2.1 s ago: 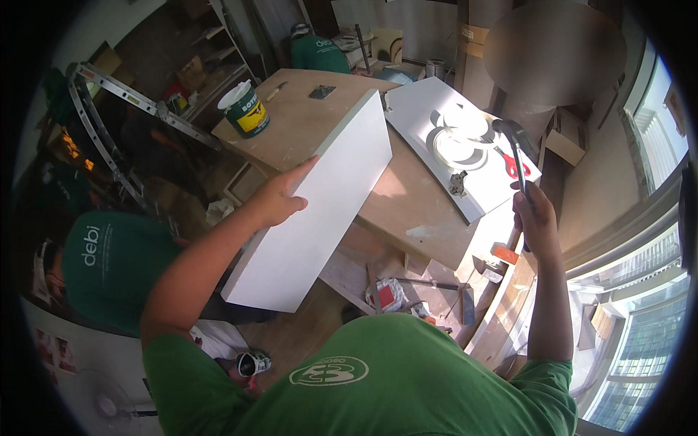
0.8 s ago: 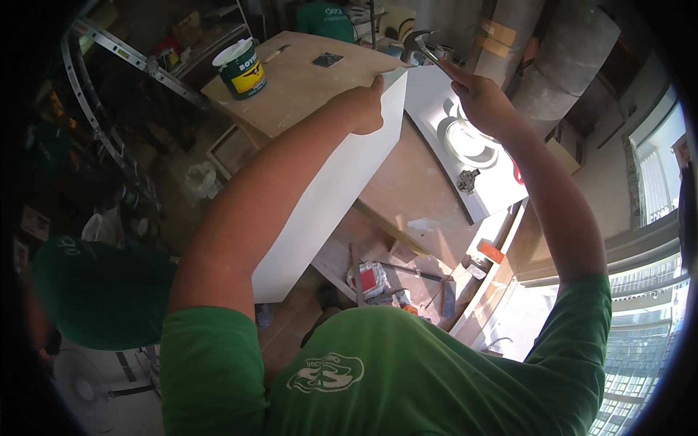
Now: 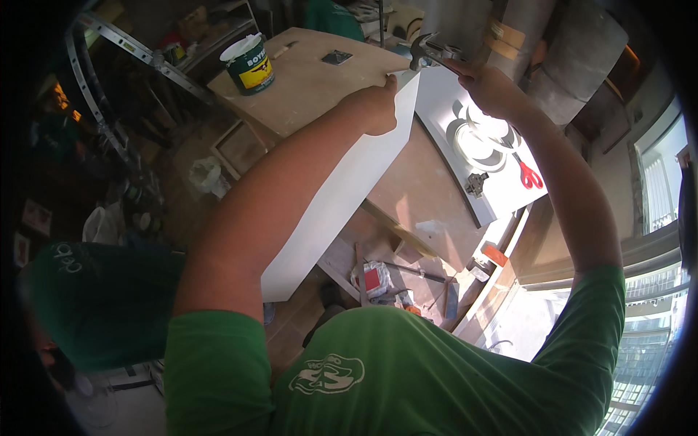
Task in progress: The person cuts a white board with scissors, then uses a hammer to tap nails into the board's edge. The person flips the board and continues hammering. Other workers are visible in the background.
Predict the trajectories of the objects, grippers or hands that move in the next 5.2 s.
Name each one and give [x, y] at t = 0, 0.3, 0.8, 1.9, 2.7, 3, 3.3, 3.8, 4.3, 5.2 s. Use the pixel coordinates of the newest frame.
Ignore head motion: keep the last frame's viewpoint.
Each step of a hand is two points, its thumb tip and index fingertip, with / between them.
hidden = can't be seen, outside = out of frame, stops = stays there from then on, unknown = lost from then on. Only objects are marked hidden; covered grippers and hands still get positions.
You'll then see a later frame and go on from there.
plain white board: [344, 191] [342, 192] [345, 191] [330, 184] [341, 177] [347, 176] [345, 179] [340, 185] [339, 192] [344, 196]
claw hammer with teal handle: [449, 65] [449, 68] [455, 54] [493, 170] [453, 212] [453, 209] [474, 174] [423, 63] [415, 68] [408, 73]
left hand: [379, 114]/[384, 76] [377, 115]/[385, 77] [379, 114]/[383, 77] [373, 115]/[372, 82] [370, 113]/[374, 86] [375, 115]/[379, 88] [376, 119]/[372, 92] [381, 120]/[371, 102] [382, 119]/[375, 106] [384, 119]/[379, 105]
right hand: [465, 75]/[448, 57] [464, 77]/[448, 57] [468, 77]/[452, 55] [481, 177]/[475, 154] [450, 231]/[448, 211] [449, 228]/[444, 224] [465, 188]/[455, 204] [428, 74]/[426, 85] [422, 73]/[425, 87] [419, 79]/[424, 94]

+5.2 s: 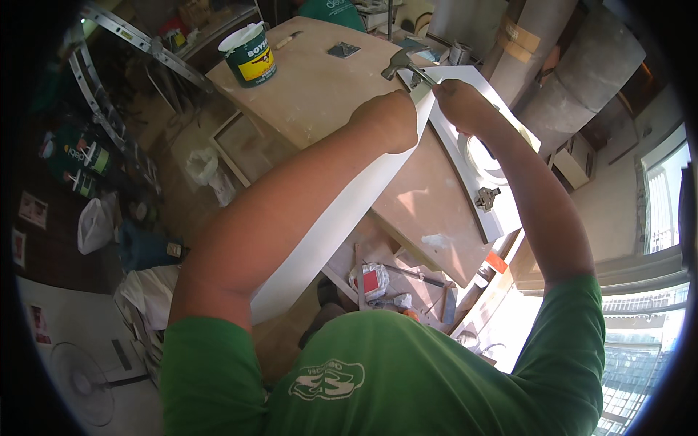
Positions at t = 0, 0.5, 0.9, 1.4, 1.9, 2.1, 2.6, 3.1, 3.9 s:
plain white board: [349, 209] [348, 206] [352, 205] [347, 204] [350, 199] [349, 198] [346, 203] [354, 197] [309, 176]
claw hammer with teal handle: [429, 82] [427, 84] [485, 89] [500, 164] [526, 211] [534, 222] [528, 210] [521, 216] [521, 216]
left hand: [396, 128]/[391, 111] [397, 130]/[392, 114] [399, 126]/[393, 107] [395, 126]/[390, 107] [394, 124]/[387, 105] [397, 125]/[388, 104] [390, 121]/[386, 101] [395, 118]/[391, 98] [268, 112]/[257, 82]
right hand: [436, 86]/[440, 102] [434, 91]/[440, 110] [482, 94]/[486, 110] [497, 168]/[502, 176] [521, 215]/[523, 224] [525, 225]/[528, 232] [520, 217]/[521, 213] [524, 226]/[533, 218] [444, 334]/[446, 330]

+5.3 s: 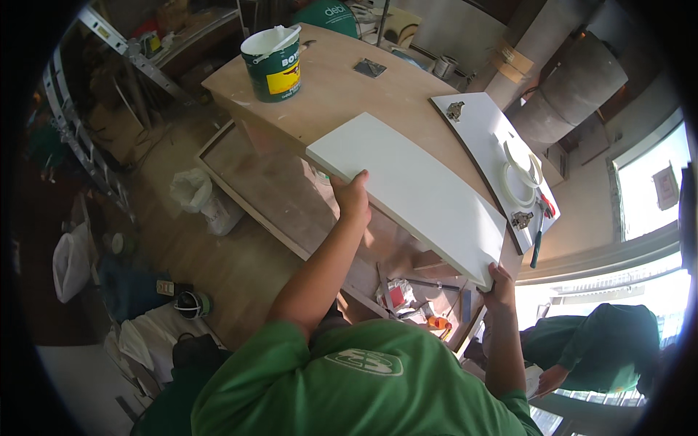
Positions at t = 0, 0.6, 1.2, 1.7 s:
left hand: [364, 171]/[345, 163] [360, 180]/[363, 189] [352, 281]/[348, 289] [347, 263]/[383, 298]
right hand: [493, 263]/[483, 257] [482, 265]/[479, 269] [428, 336]/[429, 339] [419, 330]/[418, 335]

